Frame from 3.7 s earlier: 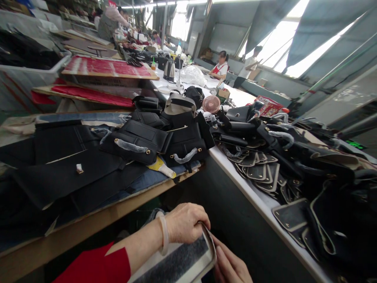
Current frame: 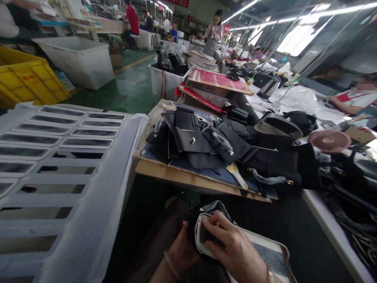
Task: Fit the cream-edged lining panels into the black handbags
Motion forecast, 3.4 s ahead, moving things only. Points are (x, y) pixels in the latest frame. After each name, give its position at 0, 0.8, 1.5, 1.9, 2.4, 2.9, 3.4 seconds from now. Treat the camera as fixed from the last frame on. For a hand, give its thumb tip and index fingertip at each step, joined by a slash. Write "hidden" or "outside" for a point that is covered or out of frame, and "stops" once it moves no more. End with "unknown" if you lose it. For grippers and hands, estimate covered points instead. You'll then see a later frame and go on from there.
black handbag with cream-edged panel: (242, 252) (239, 251) (243, 249) (246, 250) (245, 248) (248, 249) (248, 246)
right hand: (212, 243)/(198, 224) (210, 244)/(197, 225) (213, 243)/(199, 224) (213, 245)/(199, 223) (208, 244)/(198, 226) (210, 242)/(200, 226) (221, 241)/(208, 221)

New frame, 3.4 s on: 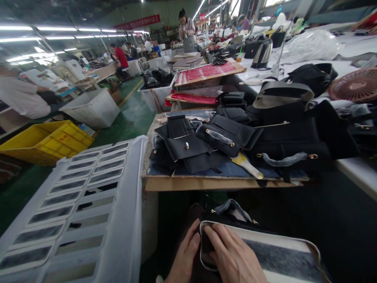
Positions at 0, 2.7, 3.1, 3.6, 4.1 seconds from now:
black handbag with cream-edged panel: (254, 252) (281, 245) (281, 248) (281, 252) (261, 250)
left hand: (198, 235)/(203, 221) (278, 238)/(289, 241) unknown

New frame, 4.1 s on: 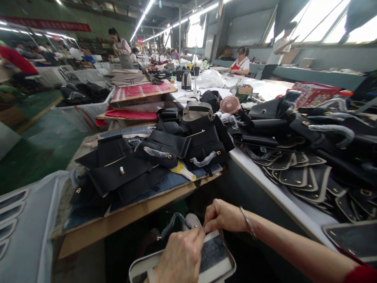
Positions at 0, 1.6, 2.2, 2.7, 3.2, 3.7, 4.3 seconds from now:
black handbag with cream-edged panel: (186, 258) (169, 269) outside (167, 273) (163, 273) (170, 261) (178, 272)
right hand: (202, 235)/(203, 233) (164, 234)/(178, 247) (141, 257)/(142, 257) (131, 267)/(134, 258) (143, 258)/(143, 247) (188, 240)/(182, 236) (178, 234)/(178, 224)

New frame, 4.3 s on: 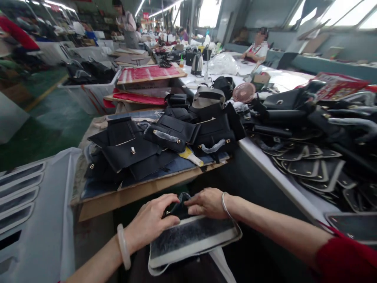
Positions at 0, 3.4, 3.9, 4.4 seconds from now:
black handbag with cream-edged panel: (191, 237) (205, 221) (190, 233) (185, 237)
left hand: (178, 223)/(182, 209) (212, 230)/(211, 233) (217, 233)/(217, 236) (217, 236)/(221, 241)

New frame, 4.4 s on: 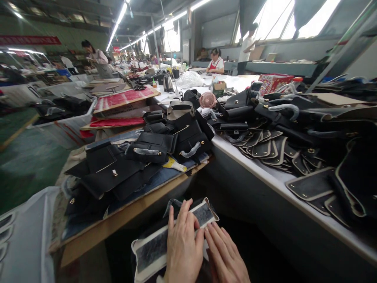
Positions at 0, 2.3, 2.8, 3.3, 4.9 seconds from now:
black handbag with cream-edged panel: (171, 240) hidden hidden (181, 220) (195, 211)

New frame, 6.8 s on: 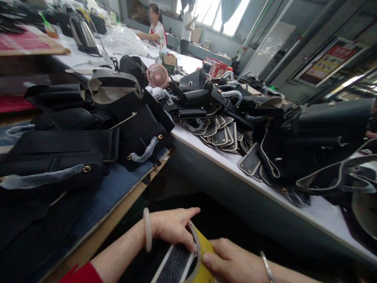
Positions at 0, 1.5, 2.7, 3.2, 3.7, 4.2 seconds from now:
black handbag with cream-edged panel: (176, 263) outside (172, 264) (171, 275) (173, 260) (179, 264)
yellow scraper tool: (204, 258) (218, 241) (171, 213) (201, 235) (191, 217) (192, 220)
left hand: (198, 258)/(199, 209) (176, 238)/(181, 227) (182, 234)/(177, 262) (180, 232)/(179, 253) (177, 232)/(172, 208) (179, 233)/(184, 233)
right hand: (201, 261)/(205, 275) (217, 246)/(210, 271) (165, 225)/(170, 227) (201, 242)/(205, 231) (171, 210)/(185, 207) (172, 213)/(186, 207)

